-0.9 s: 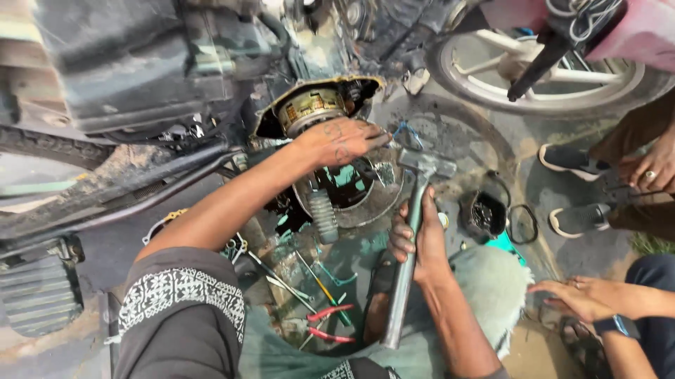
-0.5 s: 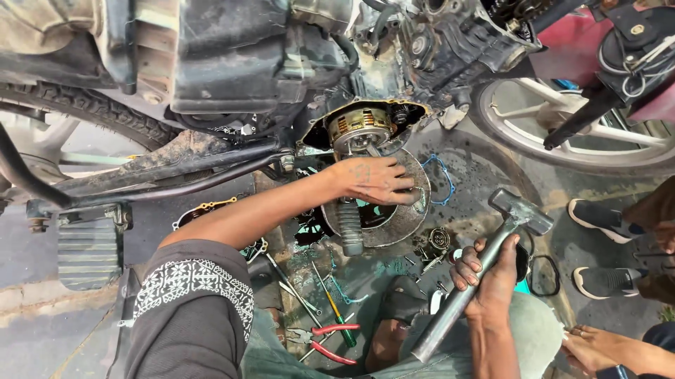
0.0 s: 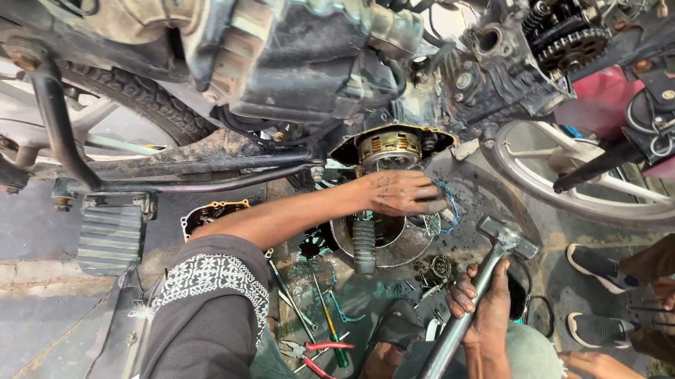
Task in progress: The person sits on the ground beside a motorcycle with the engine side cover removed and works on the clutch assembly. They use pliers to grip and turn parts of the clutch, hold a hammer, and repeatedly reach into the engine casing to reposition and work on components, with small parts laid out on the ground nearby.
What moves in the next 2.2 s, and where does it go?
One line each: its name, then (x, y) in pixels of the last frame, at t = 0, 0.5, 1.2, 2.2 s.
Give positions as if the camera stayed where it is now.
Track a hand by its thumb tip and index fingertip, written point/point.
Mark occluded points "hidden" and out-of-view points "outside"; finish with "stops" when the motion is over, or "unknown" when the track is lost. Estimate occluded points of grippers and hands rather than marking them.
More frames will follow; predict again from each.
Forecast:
steel hammer with metal handle: (481, 282) (476, 272) (480, 269) (495, 259)
metal chisel: (427, 198) (433, 192) (436, 195) (442, 174)
left hand: (422, 206)/(447, 205) (429, 200)/(458, 192) (428, 200)/(457, 196) (441, 186)/(453, 165)

